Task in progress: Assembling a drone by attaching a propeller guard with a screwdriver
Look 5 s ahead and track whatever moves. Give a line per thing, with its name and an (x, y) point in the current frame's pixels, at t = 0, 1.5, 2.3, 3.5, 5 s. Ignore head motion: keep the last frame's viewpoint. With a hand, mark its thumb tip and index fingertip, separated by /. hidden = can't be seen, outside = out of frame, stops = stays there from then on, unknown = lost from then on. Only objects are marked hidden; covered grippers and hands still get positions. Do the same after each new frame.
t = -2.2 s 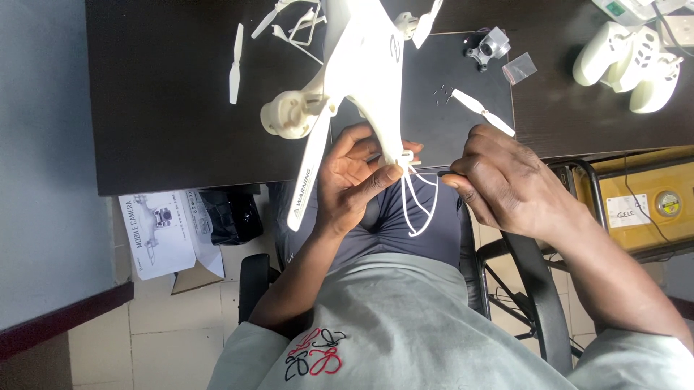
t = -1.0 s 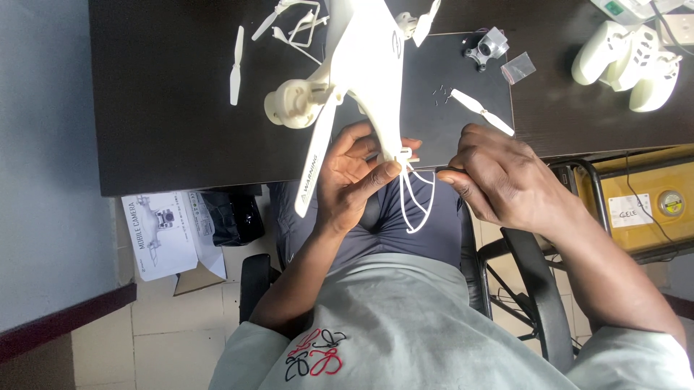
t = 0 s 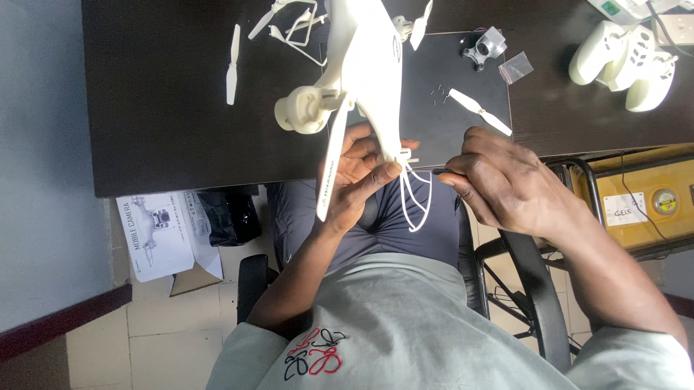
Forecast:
small black screwdriver: (441, 169) (441, 169) (438, 155) (439, 157) (432, 159)
left hand: (396, 169)/(389, 134) (395, 171)/(385, 138) (394, 150)/(383, 122) (398, 159)/(386, 120) (394, 157)/(382, 120)
right hand: (442, 181)/(457, 173) (438, 179)/(455, 169) (439, 163)/(465, 159) (436, 161)/(438, 157) (429, 154)/(441, 166)

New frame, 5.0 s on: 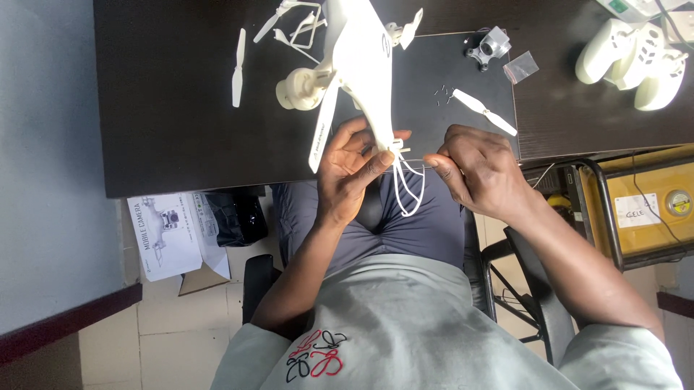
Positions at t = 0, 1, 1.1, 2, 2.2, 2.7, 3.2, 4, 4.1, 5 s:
white quadcopter drone with propeller guard: (360, 56) (351, 52) (349, 52) (349, 58) (354, 58) (351, 63) (344, 62) (345, 71) stops
left hand: (393, 158)/(382, 121) (388, 155)/(376, 121) (385, 157)/(374, 122) (388, 160)/(375, 124) (392, 162)/(377, 125) (391, 167)/(376, 129) (392, 167)/(377, 131) stops
right hand: (429, 155)/(441, 167) (421, 156)/(433, 166) (422, 155)/(437, 168) (431, 164)/(432, 167) (428, 162)/(433, 166) (428, 147)/(442, 181) (438, 169)/(434, 166) (429, 158)/(445, 189) (429, 158)/(436, 175) (427, 173)/(432, 177)

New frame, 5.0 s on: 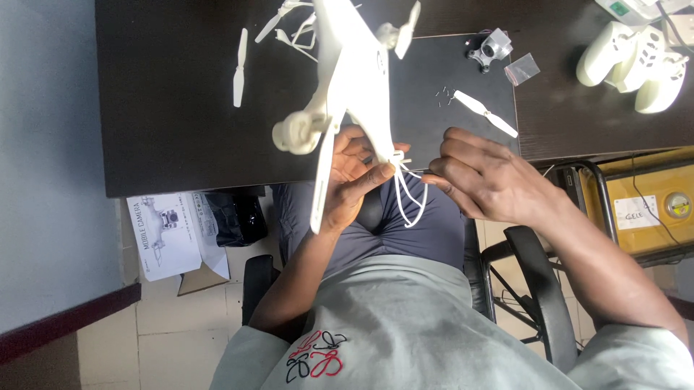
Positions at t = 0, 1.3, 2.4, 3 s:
left hand: (392, 169)/(378, 137) (398, 164)/(383, 132) (389, 136)/(388, 113) (393, 138)/(388, 113)
right hand: (429, 174)/(434, 178) (427, 165)/(431, 165) (454, 173)/(432, 182) (432, 151)/(421, 164)

